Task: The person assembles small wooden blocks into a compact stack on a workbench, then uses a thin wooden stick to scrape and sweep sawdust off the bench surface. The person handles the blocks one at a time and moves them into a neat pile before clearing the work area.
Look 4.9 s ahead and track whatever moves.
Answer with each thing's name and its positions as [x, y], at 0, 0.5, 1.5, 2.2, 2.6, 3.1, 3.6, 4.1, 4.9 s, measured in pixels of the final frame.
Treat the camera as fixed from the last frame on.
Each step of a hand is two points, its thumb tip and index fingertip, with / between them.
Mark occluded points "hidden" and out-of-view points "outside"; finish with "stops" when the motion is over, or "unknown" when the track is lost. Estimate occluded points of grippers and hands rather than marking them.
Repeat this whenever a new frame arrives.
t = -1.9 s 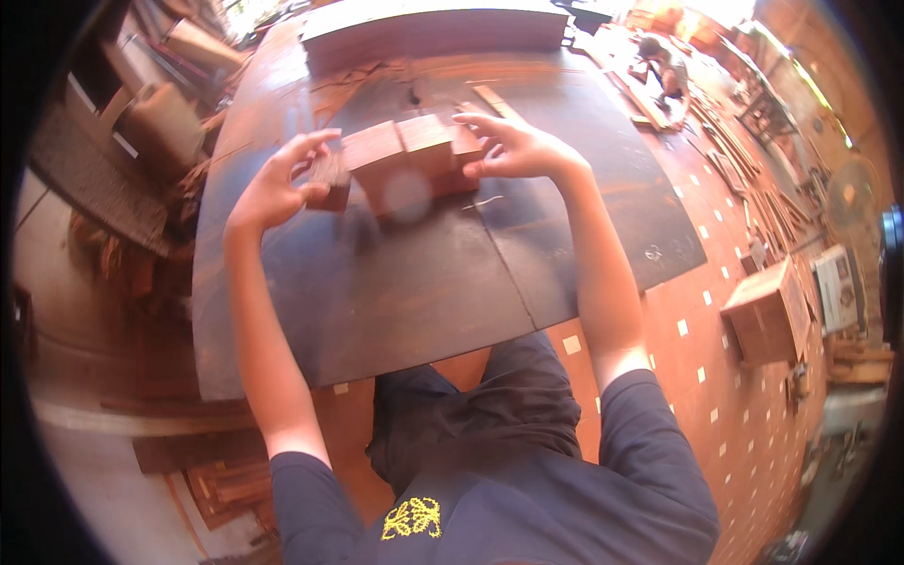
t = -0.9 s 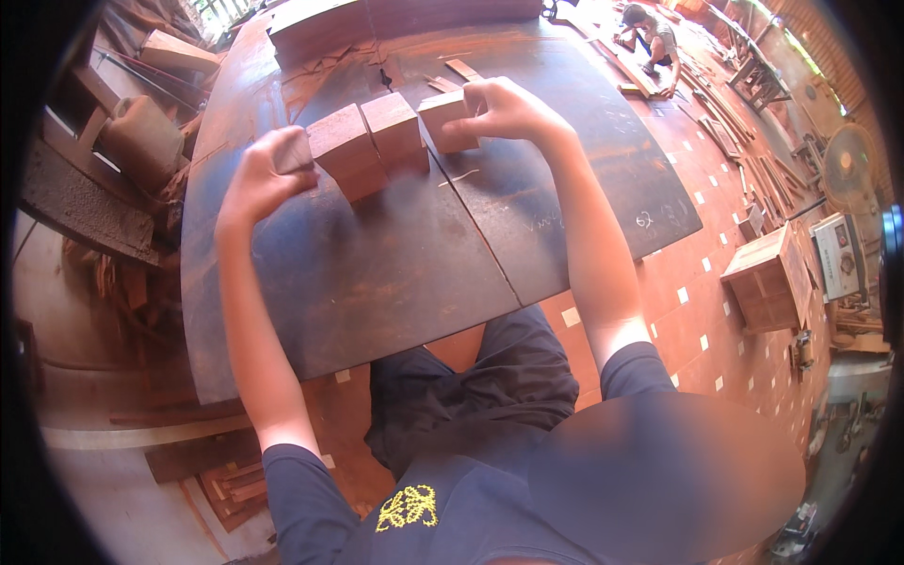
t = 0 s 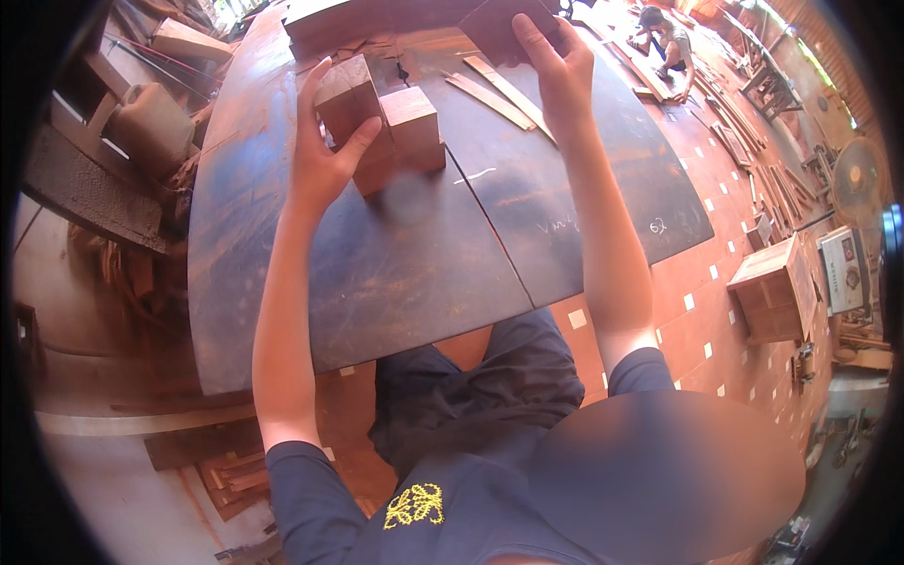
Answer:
large reddish wooden block: [374, 167] [374, 167] [374, 167] [374, 167] [394, 177] [381, 155] stops
medium reddish wooden block: [414, 127] [414, 127] [414, 127] [414, 127] [433, 146] [443, 122] [521, 79] [579, 77] [577, 79]
narrow reddish wooden block: [508, 28] [413, 80] [408, 75] [402, 78] [406, 79] [418, 59] [529, 29] [587, 43] [590, 41]
left hand: [376, 120]/[332, 64] [349, 105]/[312, 68] [340, 108]/[312, 78] [356, 121]/[327, 97] [390, 146]/[334, 95] [381, 168]/[334, 100] [373, 169]/[331, 107] stops
right hand: [515, 20]/[515, 14] [397, 99]/[445, 33] [408, 105]/[416, 61] [405, 105]/[410, 54] [422, 157]/[414, 113] [439, 138]/[437, 100] [506, 89]/[516, 60] [562, 86]/[586, 75] [565, 71]/[588, 57]

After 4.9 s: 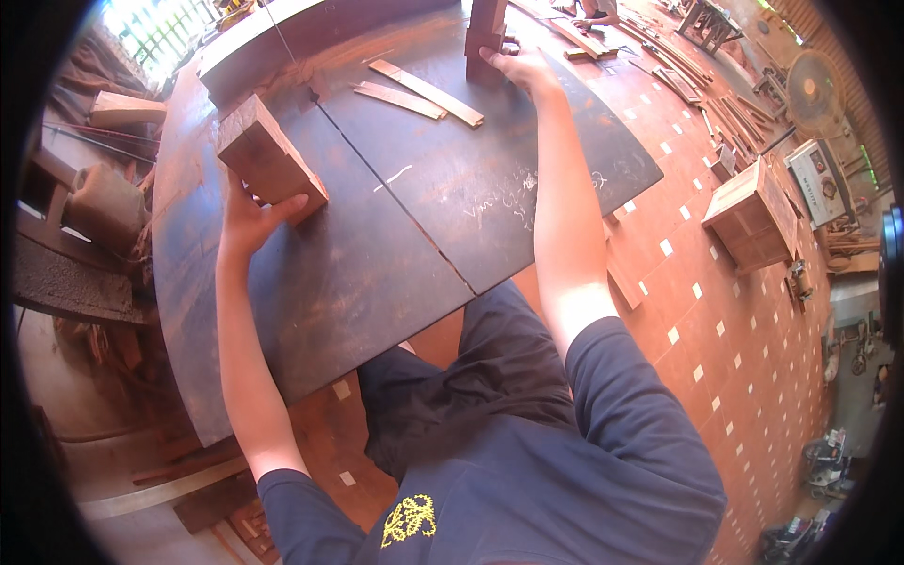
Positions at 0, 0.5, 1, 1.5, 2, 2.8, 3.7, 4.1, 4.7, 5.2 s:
rough-topped wooden block: [260, 144] [257, 141] [275, 132] [267, 119] [316, 84] [567, 54] stops
large reddish wooden block: [299, 189] [294, 186] [308, 181] [305, 171] [355, 141] [557, 96] [522, 106] stops
thin wooden stick: [400, 99] [400, 99] [400, 99] [400, 99] [400, 99] [400, 99] [389, 95] [402, 90] [284, 106] [242, 113]
left hand: [299, 196]/[251, 147] [302, 195]/[251, 145] [326, 186]/[279, 135] [321, 174]/[266, 128] [375, 147]/[313, 92] [584, 112]/[537, 59] [189, 236]/[172, 232] [144, 273]/[137, 275] [144, 279]/[134, 271] [140, 281]/[127, 270]
right hand: [475, 50]/[498, 30] [503, 9]/outside [307, 198]/[302, 116] [396, 91]/[411, 48] [488, 6]/outside [629, 23]/[620, 17] [412, 114]/[426, 103] [435, 100]/[445, 96] [318, 109]/[327, 104] [270, 100]/[274, 101]

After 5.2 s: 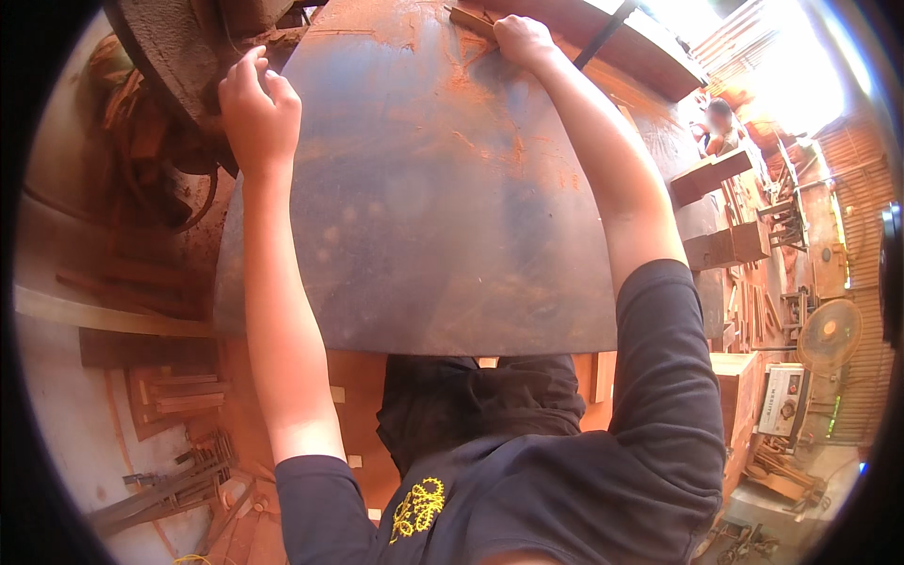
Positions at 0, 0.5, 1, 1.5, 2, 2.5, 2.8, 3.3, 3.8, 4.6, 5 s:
thin wooden stick: [475, 24] [464, 39] [462, 89] [472, 130] [572, 111] [538, 117] [453, 98] [483, 31] [466, 16] [467, 17] [461, 20]
left hand: [268, 74]/[263, 49] [263, 69]/[257, 38] [371, 77]/[379, 35] [424, 134]/[443, 107] [349, 63]/[364, 37] [355, 71]/[377, 51] [360, 76]/[394, 52] [309, 67]/[329, 43] [303, 83]/[317, 57] stops
right hand: [504, 38]/[502, 40] [510, 58]/[505, 55] [520, 101]/[516, 96] [525, 144]/[520, 135] [587, 150]/[590, 147] [537, 173]/[537, 173] [448, 160]/[445, 157] [501, 62]/[503, 60] [496, 33]/[495, 31] [492, 32]/[490, 34] [492, 38]/[489, 39]

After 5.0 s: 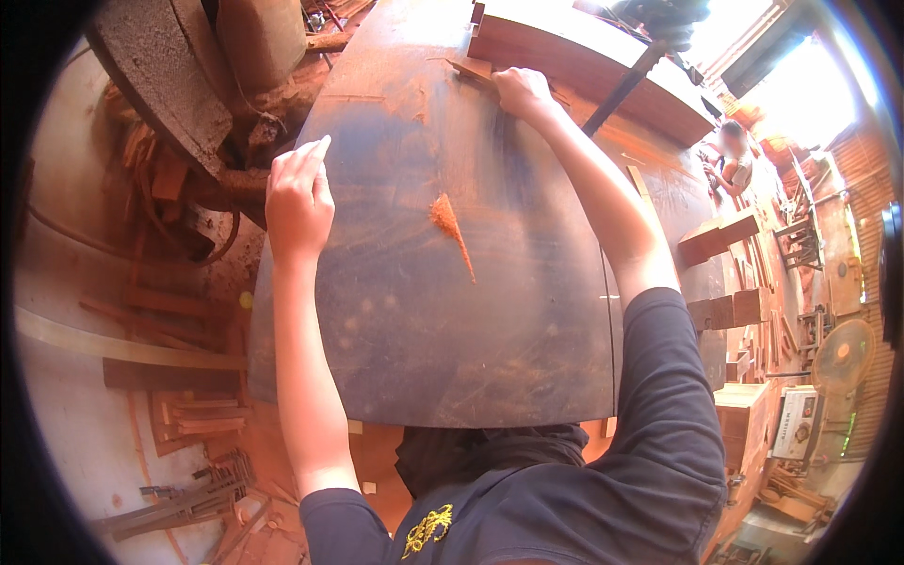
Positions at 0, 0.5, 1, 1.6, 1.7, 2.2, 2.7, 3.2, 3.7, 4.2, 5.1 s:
thin wooden stick: [475, 75] [471, 79] [479, 68] [472, 101] [472, 105] [455, 159] [435, 59] [407, 96] [424, 148] [414, 107] [349, 80]
right hand: [506, 93]/[504, 93] [503, 96]/[502, 97] [511, 84]/[509, 85] [509, 112]/[506, 111] [507, 117]/[504, 115] [505, 168]/[498, 163] [460, 67]/[458, 67] [446, 95]/[442, 94] [472, 147]/[468, 144] [471, 106]/[456, 107] [381, 78]/[379, 77]

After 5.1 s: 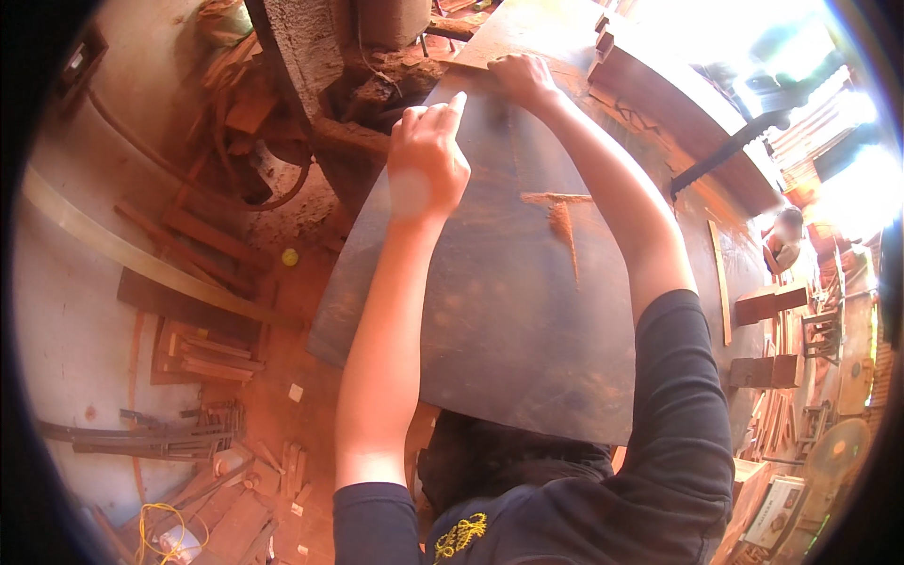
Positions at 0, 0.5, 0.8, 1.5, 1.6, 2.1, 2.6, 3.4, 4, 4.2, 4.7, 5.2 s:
thin wooden stick: [466, 68] [485, 122] [502, 167] [548, 58] [534, 69] [506, 107] [518, 78] hidden hidden hidden hidden hidden
left hand: [442, 135]/[460, 95] [452, 134]/[463, 105] [475, 129]/[475, 104] [470, 118]/[457, 82] [473, 119]/[461, 82] [473, 119]/[461, 83] [423, 105]/[415, 89] [450, 121]/[440, 102] [471, 129]/[438, 93] [463, 130]/[424, 94] [483, 143]/[444, 96] [479, 139]/[430, 93]
right hand: [498, 75]/[495, 74] [521, 120]/[513, 119] [548, 168]/[542, 166] [578, 81]/[567, 78] [564, 79]/[557, 78] [546, 119]/[538, 114] [553, 119]/[550, 111] [316, 1]/[318, 1] [300, 3]/outside [290, 6]/[294, 2] [298, 15]/[300, 13] [296, 21]/[300, 15]

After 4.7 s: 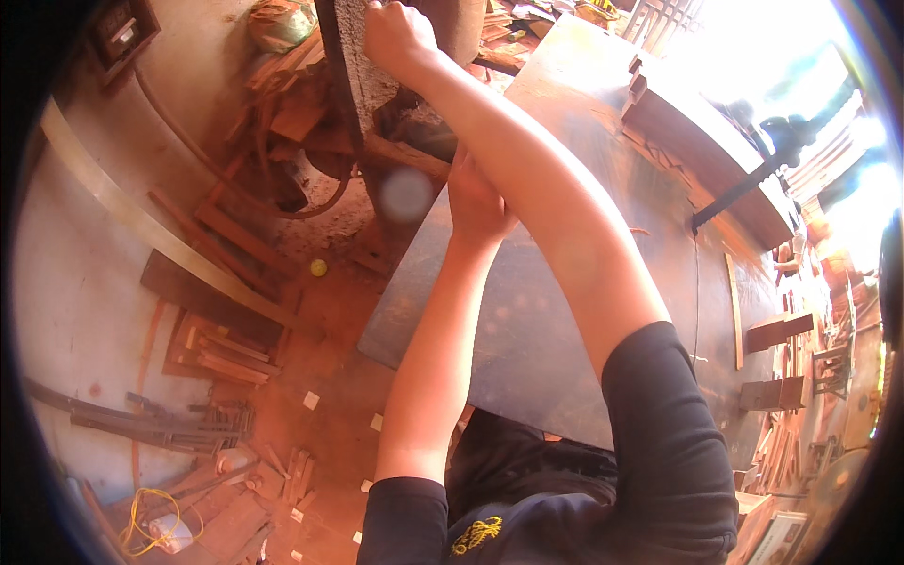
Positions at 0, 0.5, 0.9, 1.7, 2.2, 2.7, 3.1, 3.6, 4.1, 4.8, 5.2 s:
thin wooden stick: hidden hidden hidden hidden hidden [388, 12] [364, 13] [347, 2] [359, 32] [352, 3] outside
left hand: [541, 175]/[508, 129] [536, 170]/[496, 124] [528, 154]/[478, 102] [530, 158]/[486, 115] [542, 155]/[517, 112] [547, 164]/[531, 120] [525, 167]/[497, 134] [516, 147]/[477, 102] [511, 149]/[472, 107] [517, 167]/[482, 131] [515, 158]/[477, 121]
right hand: [368, 33]/[369, 30] [364, 37]/[368, 32] [342, 33]/[350, 30] [364, 28]/[368, 22] [369, 2]/outside [397, 44]/[397, 35] [360, 38]/[368, 15] [342, 35]/[346, 31] [355, 46]/[361, 54] [362, 37]/[361, 34] [362, 29]/[364, 25]

